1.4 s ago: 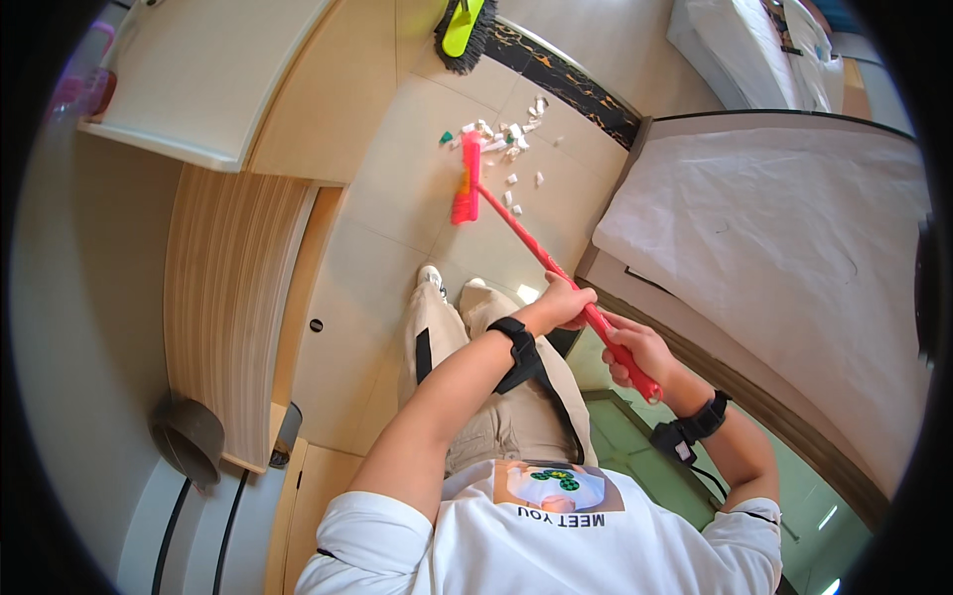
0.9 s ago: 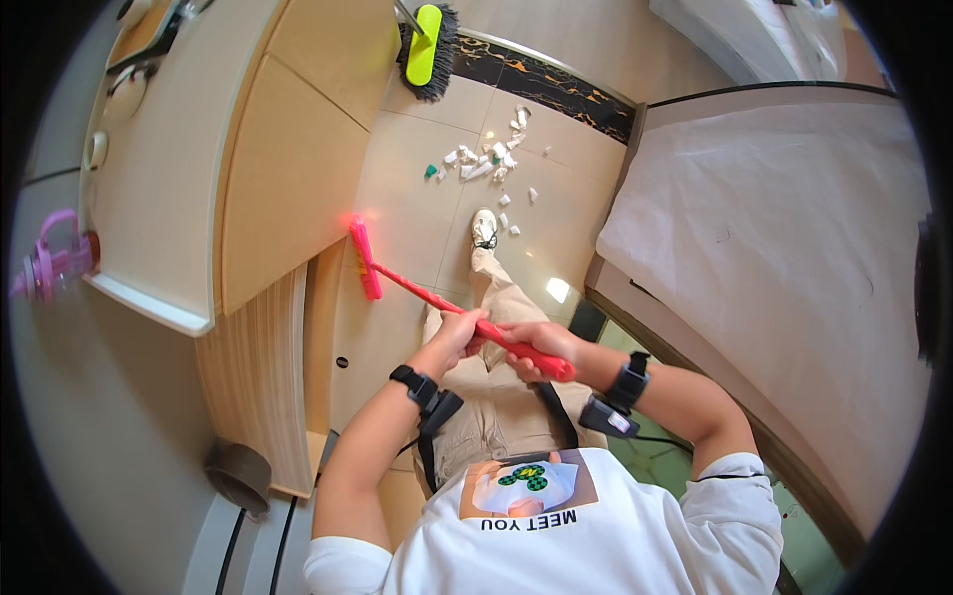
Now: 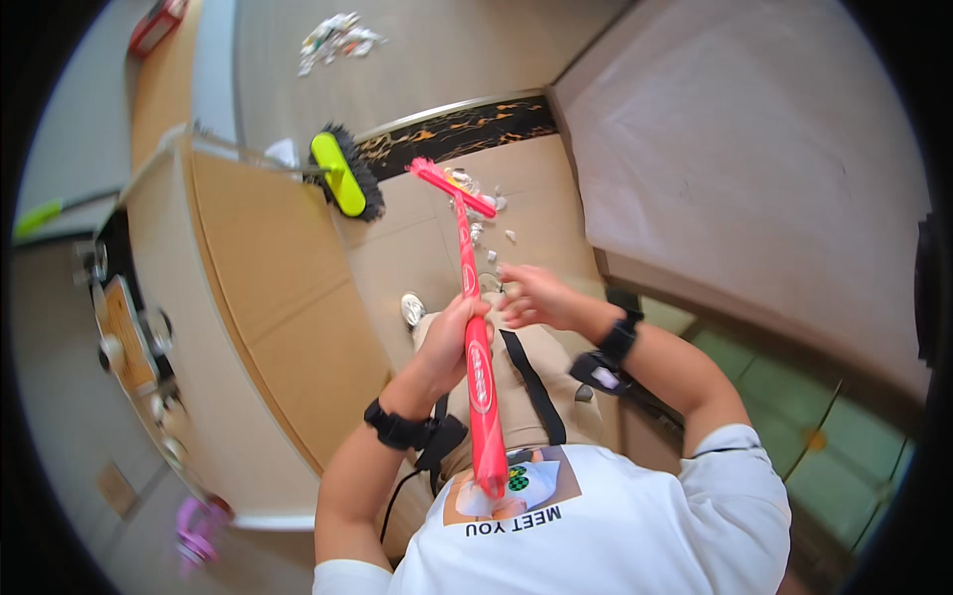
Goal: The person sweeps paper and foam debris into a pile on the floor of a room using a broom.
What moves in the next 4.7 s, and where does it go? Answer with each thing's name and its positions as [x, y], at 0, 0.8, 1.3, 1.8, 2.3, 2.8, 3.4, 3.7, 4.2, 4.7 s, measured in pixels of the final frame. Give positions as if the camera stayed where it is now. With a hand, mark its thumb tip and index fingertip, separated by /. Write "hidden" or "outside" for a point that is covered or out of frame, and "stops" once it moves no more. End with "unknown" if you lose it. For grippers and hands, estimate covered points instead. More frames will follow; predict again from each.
red broom: [468, 260] [537, 321] [508, 183] [526, 227] [398, 94] [380, 93] [407, 2] [453, 41] outside outside
paper and foam scraps: [476, 201] [476, 201] [479, 177] [467, 90] [422, 77] [423, 92] [395, 41] stops
left hand: [486, 299]/[488, 304] [542, 329]/[539, 323] [501, 198]/[488, 200] [497, 223]/[491, 224] [357, 84]/[353, 80] [339, 65]/[337, 68] outside [423, 7]/[424, 13] outside outside
right hand: [503, 268]/[502, 286] [514, 318]/[509, 325] [467, 189]/[462, 196] [500, 237]/[496, 245] [394, 123]/[393, 131] [359, 118]/[348, 122] [400, 41]/[400, 48] [434, 79]/[434, 79] outside [320, 27]/[327, 25]

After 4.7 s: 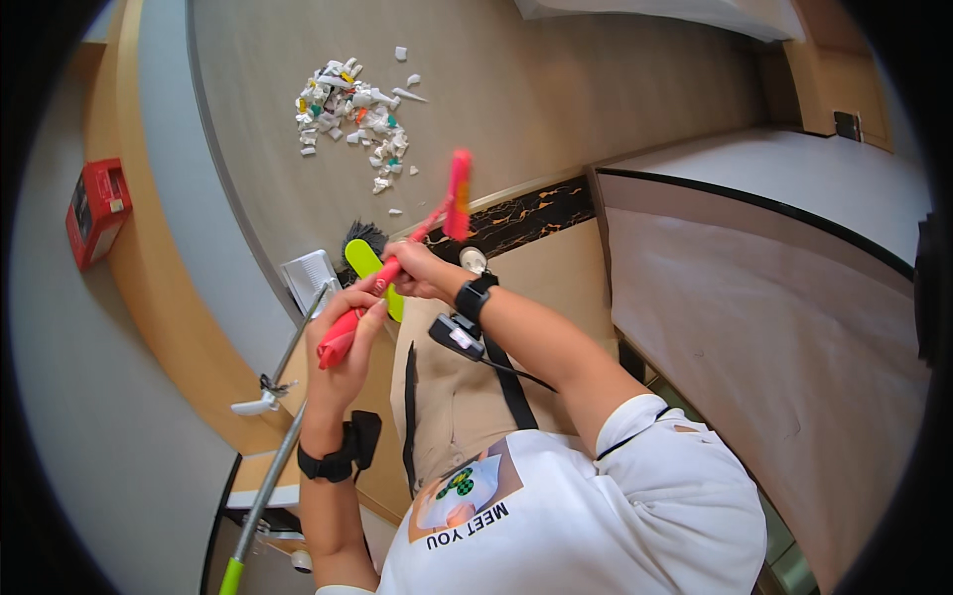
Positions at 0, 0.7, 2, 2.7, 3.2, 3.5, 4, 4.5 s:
red broom: [412, 242] [316, 140] [340, 3] [288, 56] [277, 84] [294, 101] [301, 88] [258, 81]
white long-handled dustpan: [310, 286] [310, 286] [310, 286] [310, 286] [310, 286] [307, 298] [308, 286] [339, 196]
paper and foam scraps: [384, 146] [352, 117] [330, 111] stops
left hand: [384, 309]/[382, 305] [296, 214]/[282, 209] [311, 11]/[303, 11] [284, 79]/[269, 78] [261, 238]/[234, 274] [277, 380]/[286, 413] [268, 363]/[274, 374] [304, 235]/[298, 245]
right hand: [385, 251]/[399, 257] [305, 169]/[311, 179] [347, 40]/[352, 46] [312, 71]/[318, 70] [272, 88]/[285, 87] [291, 103]/[305, 105] [318, 87]/[331, 90] [265, 76]/[273, 83]

